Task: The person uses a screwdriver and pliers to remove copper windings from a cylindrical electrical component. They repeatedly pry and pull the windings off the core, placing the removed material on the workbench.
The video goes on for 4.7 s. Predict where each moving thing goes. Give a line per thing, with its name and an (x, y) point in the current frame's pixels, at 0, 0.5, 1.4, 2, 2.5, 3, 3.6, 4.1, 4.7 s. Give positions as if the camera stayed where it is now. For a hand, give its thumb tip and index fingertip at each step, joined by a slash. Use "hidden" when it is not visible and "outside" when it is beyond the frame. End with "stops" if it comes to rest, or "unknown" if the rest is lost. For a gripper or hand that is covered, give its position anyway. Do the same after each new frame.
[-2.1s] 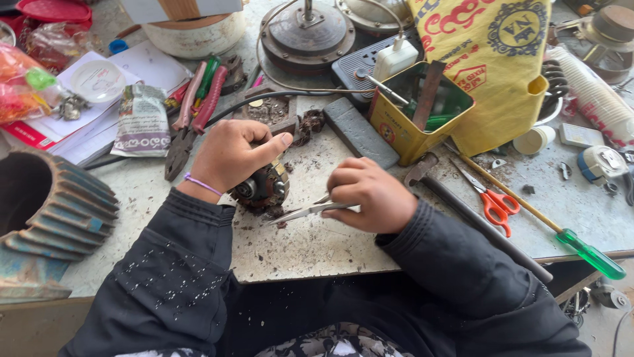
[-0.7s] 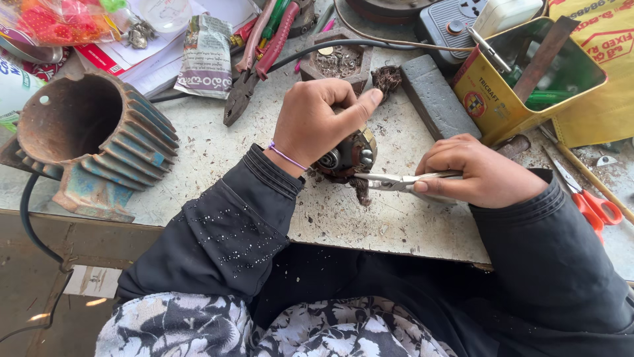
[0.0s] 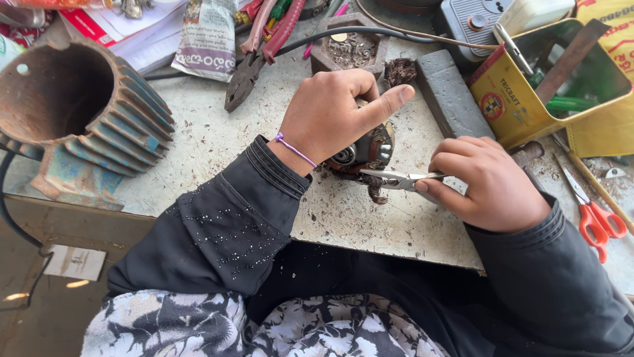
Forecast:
round motor stator with copper windings: (361, 149) (363, 148) (357, 139) (364, 134) (373, 135) (376, 146) (377, 129) (361, 139) (345, 143)
silver needle-nose pliers: (404, 180) (399, 179) (408, 163) (418, 155) (425, 156) (424, 171) (433, 157) (411, 160) (404, 165)
left hand: (409, 98)/(362, 115) (414, 102)/(368, 114) (393, 73)/(356, 107) (401, 65)/(357, 107) (410, 79)/(377, 106) (414, 99)/(379, 119) (428, 89)/(377, 103) (408, 98)/(363, 111) (365, 119)/(355, 112)
right hand: (419, 187)/(439, 179) (408, 195)/(422, 173) (427, 168)/(429, 145) (422, 166)/(431, 140) (437, 169)/(431, 168) (437, 182)/(435, 193) (432, 175)/(433, 160) (442, 134)/(424, 121) (421, 183)/(425, 161)

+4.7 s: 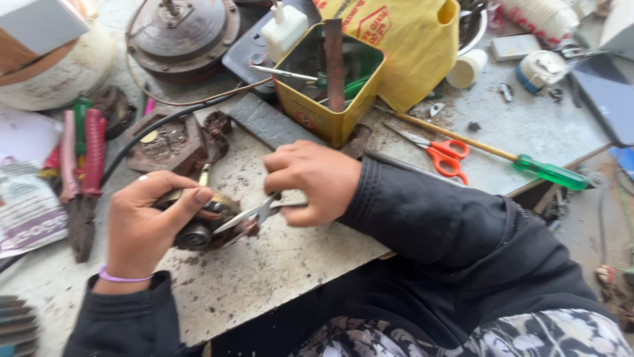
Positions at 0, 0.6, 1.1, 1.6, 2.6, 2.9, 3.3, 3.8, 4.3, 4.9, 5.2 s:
round motor stator with copper windings: (205, 222) (208, 185) (210, 193) (224, 186) (223, 185) (224, 183) (227, 181) (231, 178) (231, 187) (225, 213) (225, 212)
silver needle-nose pliers: (263, 210) (264, 170) (281, 183) (265, 172) (261, 169) (265, 160) (261, 154) (271, 151) (282, 160) (286, 190) (280, 192)
left hand: (207, 193)/(200, 189) (193, 142)/(192, 151) (212, 171)/(201, 162) (208, 162)/(198, 165) (193, 164)/(207, 151) (202, 167)/(211, 147) (219, 168)/(218, 152) (231, 171)/(226, 153) (232, 178)/(228, 158) (224, 196)/(233, 180) (221, 194)/(231, 177)
right hand: (289, 216)/(279, 196) (290, 160)/(279, 154) (299, 172)/(283, 164) (288, 166)/(273, 157) (278, 206)/(268, 155) (287, 179)/(275, 147) (286, 167)/(255, 137) (280, 164)/(279, 143) (292, 179)/(296, 186) (297, 211)/(302, 219) (291, 217)/(296, 221)

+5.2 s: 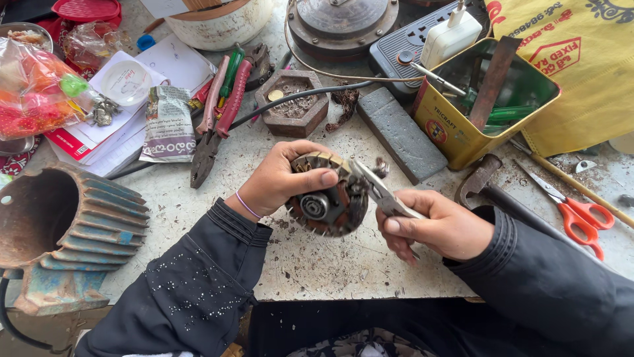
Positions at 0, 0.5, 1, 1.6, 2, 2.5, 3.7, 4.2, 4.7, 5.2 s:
round motor stator with copper windings: (326, 195) (339, 181) (341, 180) (339, 181) (339, 185) (334, 186) (334, 185) (331, 186) (324, 190) (319, 184)
silver needle-nose pliers: (384, 196) (395, 181) (387, 198) (376, 194) (380, 192) (379, 186) (384, 195) (384, 205) (384, 202) (379, 186)
left hand: (332, 178)/(340, 164) (338, 163)/(344, 149) (340, 157)/(351, 143) (348, 180)/(352, 126) (350, 198)/(366, 134) (357, 193)/(351, 152) (342, 155)/(333, 154) (340, 157)/(334, 152) (340, 159)/(326, 158) (332, 142)/(314, 155)
right hand: (388, 225)/(389, 231) (398, 190)/(408, 168) (394, 226)/(376, 217) (396, 200)/(383, 215) (386, 204)/(381, 202) (392, 199)/(378, 197) (388, 216)/(392, 215) (391, 243)/(382, 235) (389, 221)/(383, 201) (387, 198)/(380, 176)

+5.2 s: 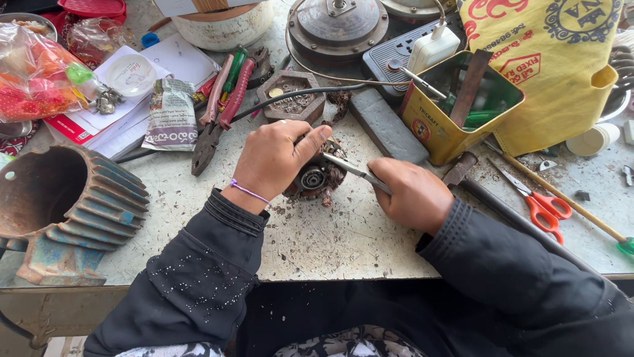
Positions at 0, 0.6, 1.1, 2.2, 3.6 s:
round motor stator with copper windings: (315, 171) (311, 175) (315, 172) (320, 175) (298, 157)
silver needle-nose pliers: (369, 178) (365, 172) (371, 180) (365, 198) (349, 180)
left hand: (329, 131)/(311, 145) (323, 132)/(308, 150) (328, 128)/(315, 143) (339, 143)/(328, 150) (316, 98)/(286, 135)
right hand: (376, 188)/(370, 168) (375, 180)/(372, 164) (372, 204)/(369, 199) (371, 211)/(336, 210) (353, 161)/(372, 171)

